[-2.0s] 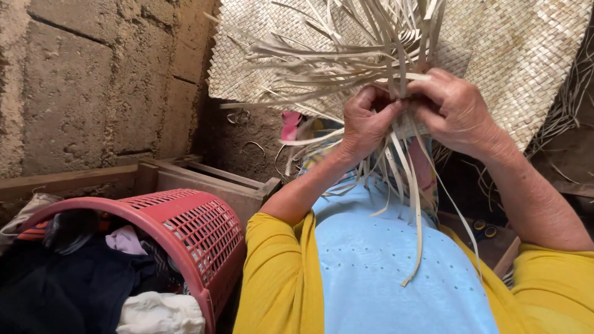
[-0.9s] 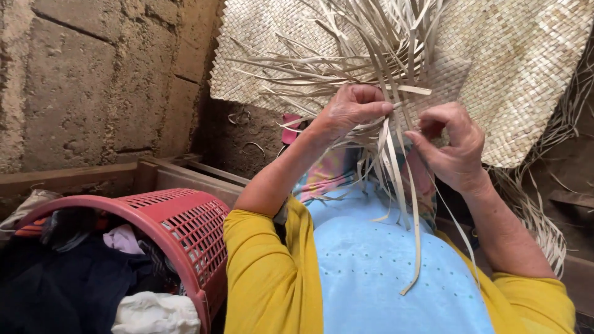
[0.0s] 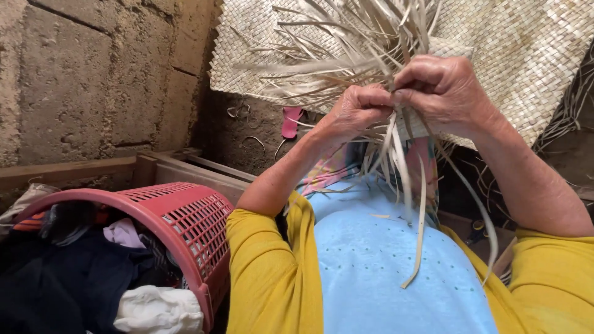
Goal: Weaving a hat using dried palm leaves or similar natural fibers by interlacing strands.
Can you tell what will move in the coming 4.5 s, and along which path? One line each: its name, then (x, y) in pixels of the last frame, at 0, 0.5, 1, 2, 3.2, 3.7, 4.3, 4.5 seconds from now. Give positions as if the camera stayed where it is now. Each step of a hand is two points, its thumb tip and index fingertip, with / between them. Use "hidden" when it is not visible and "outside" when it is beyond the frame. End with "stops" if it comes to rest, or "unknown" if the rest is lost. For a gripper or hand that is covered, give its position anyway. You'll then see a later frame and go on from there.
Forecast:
partly woven palm-leaf hat with loose strands: (416, 61) (412, 61) (425, 68) (417, 61) (425, 72) (419, 71) (412, 66) (422, 70)
left hand: (390, 115)/(403, 106) (396, 108)/(401, 102) (399, 102)/(402, 107) (391, 99)/(394, 106) (404, 109)/(410, 100) (399, 101)/(403, 104) (405, 106)/(410, 99) (395, 99)/(399, 96)
right hand: (392, 96)/(393, 92) (391, 84)/(392, 83) (414, 121)/(412, 100) (405, 92)/(401, 85) (415, 111)/(417, 100) (414, 94)/(413, 88) (406, 84)/(408, 84) (410, 116)/(409, 119)

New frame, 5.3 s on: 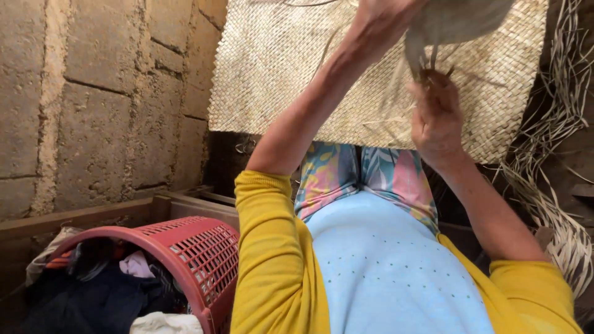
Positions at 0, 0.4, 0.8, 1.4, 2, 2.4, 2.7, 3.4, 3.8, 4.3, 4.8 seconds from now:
partly woven palm-leaf hat with loose strands: (450, 14) (407, 67) (395, 72) (393, 88) (386, 63) (406, 75) (405, 74) (396, 70) (395, 74) (395, 78) (390, 84)
left hand: outside (390, 112)/(391, 104) (384, 117)/(381, 114) (380, 132)/(377, 126) (376, 90)/(367, 90) (390, 86)/(385, 107) (396, 101)/(393, 100) (384, 103)/(380, 93) (386, 94)/(383, 102) (362, 85)/(379, 102) (372, 120)/(368, 120)
right hand: (428, 98)/(411, 82) (445, 166)/(438, 157) (378, 139)/(385, 156) (370, 146)/(377, 152) (397, 165)/(403, 145) (399, 111)/(408, 100) (397, 109)/(396, 98) (386, 103)/(391, 102) (366, 126)/(357, 126) (392, 116)/(401, 86) (386, 130)/(397, 102)

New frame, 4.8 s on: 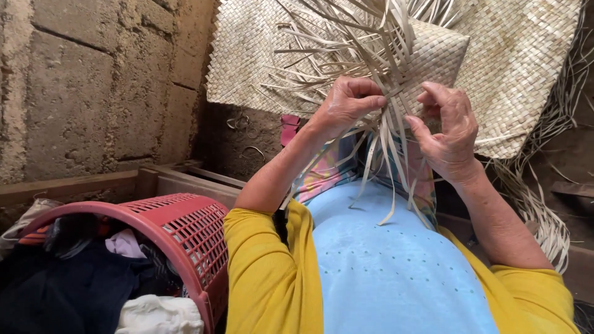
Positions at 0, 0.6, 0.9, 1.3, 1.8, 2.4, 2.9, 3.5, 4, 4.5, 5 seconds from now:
left hand: (394, 102)/(389, 102) (394, 102)/(403, 98) (394, 98)/(400, 96) (394, 89)/(400, 93) (399, 96)/(401, 97) (394, 100)/(394, 110) (397, 99)/(401, 95) (391, 93)/(401, 84) (404, 101)/(406, 105) (409, 110)/(414, 116) (398, 105)/(401, 100)
right hand: (406, 114)/(424, 85) (399, 80)/(399, 81) (391, 75)/(399, 78) (396, 110)/(393, 108) (401, 109)/(403, 101) (392, 63)/(401, 67) (403, 95)/(401, 97) (401, 114)/(405, 112) (404, 114)/(406, 106) (402, 57)/(399, 55) (405, 85)/(402, 75)

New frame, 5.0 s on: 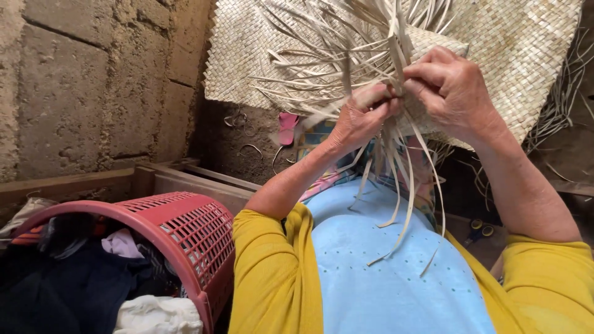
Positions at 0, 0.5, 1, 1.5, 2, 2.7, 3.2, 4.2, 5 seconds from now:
partly woven palm-leaf hat with loose strands: (418, 58) (421, 71) (421, 62) (416, 57) (427, 69) (429, 68) (422, 67) (417, 60) (422, 65)
left hand: (399, 103)/(402, 99) (394, 90)/(393, 97) (401, 91)/(401, 84) (391, 86)/(395, 74) (411, 74)/(401, 81) (394, 117)/(399, 115) (387, 103)/(388, 101) (394, 102)/(399, 96) (396, 100)/(402, 101)
right hand: (407, 83)/(404, 73) (424, 134)/(408, 133) (405, 99)/(403, 82) (394, 94)/(408, 97) (343, 166)/(341, 167) (404, 116)/(425, 103) (401, 122)/(419, 107) (393, 86)/(392, 81) (410, 114)/(407, 94)

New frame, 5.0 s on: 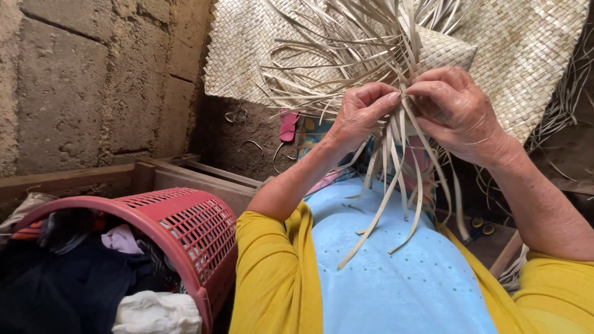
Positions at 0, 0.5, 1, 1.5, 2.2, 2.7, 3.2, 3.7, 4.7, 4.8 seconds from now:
partly woven palm-leaf hat with loose strands: (425, 61) (424, 58) (420, 57) (420, 60) (421, 64) (413, 65) (412, 61) (410, 60) (420, 68) (419, 69)
left hand: (398, 97)/(404, 99) (402, 104)/(406, 96) (396, 94)/(399, 89) (392, 90)/(396, 92) (398, 97)/(401, 92) (399, 97)/(391, 103) (396, 96)/(396, 88) (395, 94)/(402, 87) (402, 97)/(405, 103) (400, 98)/(409, 91)
right hand: (411, 111)/(409, 91) (390, 102)/(397, 81) (408, 93)/(407, 82) (404, 108)/(410, 115) (412, 103)/(408, 104) (387, 67)/(390, 63) (404, 81)/(399, 80) (410, 83)/(403, 84) (409, 111)/(418, 102) (409, 108)/(417, 97)

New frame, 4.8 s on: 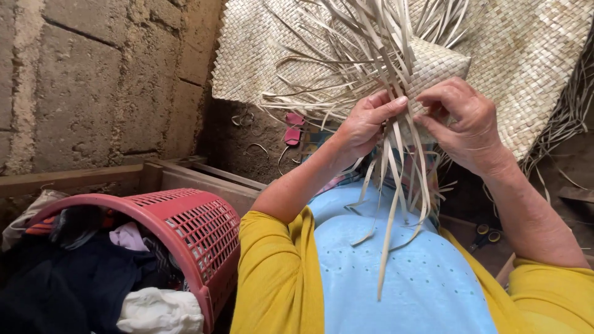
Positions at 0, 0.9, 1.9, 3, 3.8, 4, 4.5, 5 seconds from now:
left hand: (404, 102)/(414, 96) (401, 82)/(399, 88) (389, 115)/(397, 105) (394, 103)/(398, 94) (400, 104)/(404, 104) (406, 113)/(406, 112) (398, 106)/(405, 106) (402, 103)/(391, 118)
right hand: (412, 112)/(420, 102) (401, 99)/(403, 104) (404, 117)/(411, 101) (409, 104)/(408, 101) (405, 115)/(405, 101) (402, 103)/(402, 96) (403, 89)/(406, 86) (407, 141)/(398, 129)

